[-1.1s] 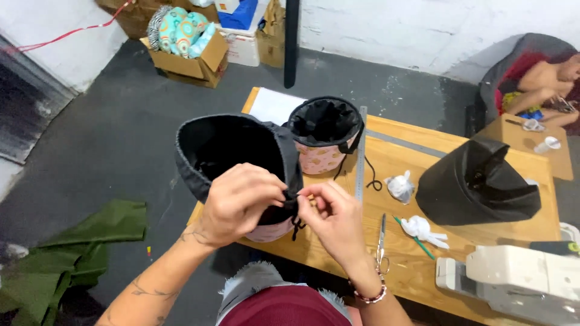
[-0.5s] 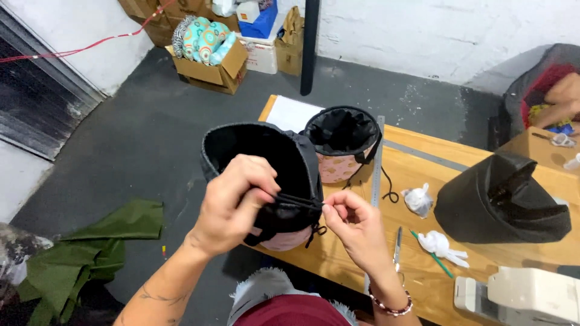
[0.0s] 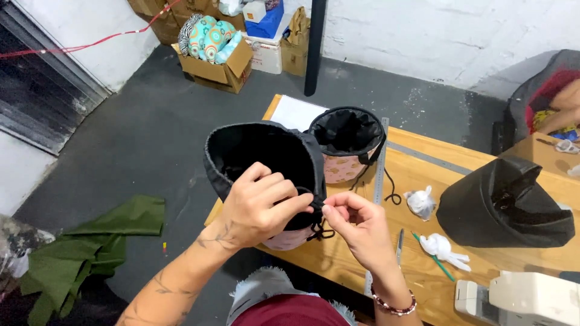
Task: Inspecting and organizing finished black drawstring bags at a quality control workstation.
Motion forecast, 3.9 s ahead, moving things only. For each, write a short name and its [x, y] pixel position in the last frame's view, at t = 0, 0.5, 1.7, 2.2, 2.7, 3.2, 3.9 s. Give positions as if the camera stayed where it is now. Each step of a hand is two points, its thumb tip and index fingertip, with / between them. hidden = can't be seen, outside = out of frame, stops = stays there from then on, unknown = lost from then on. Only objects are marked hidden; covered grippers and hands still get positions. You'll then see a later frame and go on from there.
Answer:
left hand: [314, 200]/[304, 200] [133, 138]/[145, 142] [323, 225]/[325, 221] [332, 229]/[328, 216] [284, 213]/[287, 210] [305, 232]/[301, 225] [305, 236]/[305, 228]
right hand: [324, 209]/[323, 210] [326, 208]/[325, 208] [469, 277]/[468, 262] [334, 223]/[330, 217] [446, 197]/[442, 196] [303, 245]/[307, 227] [359, 227]/[354, 223]

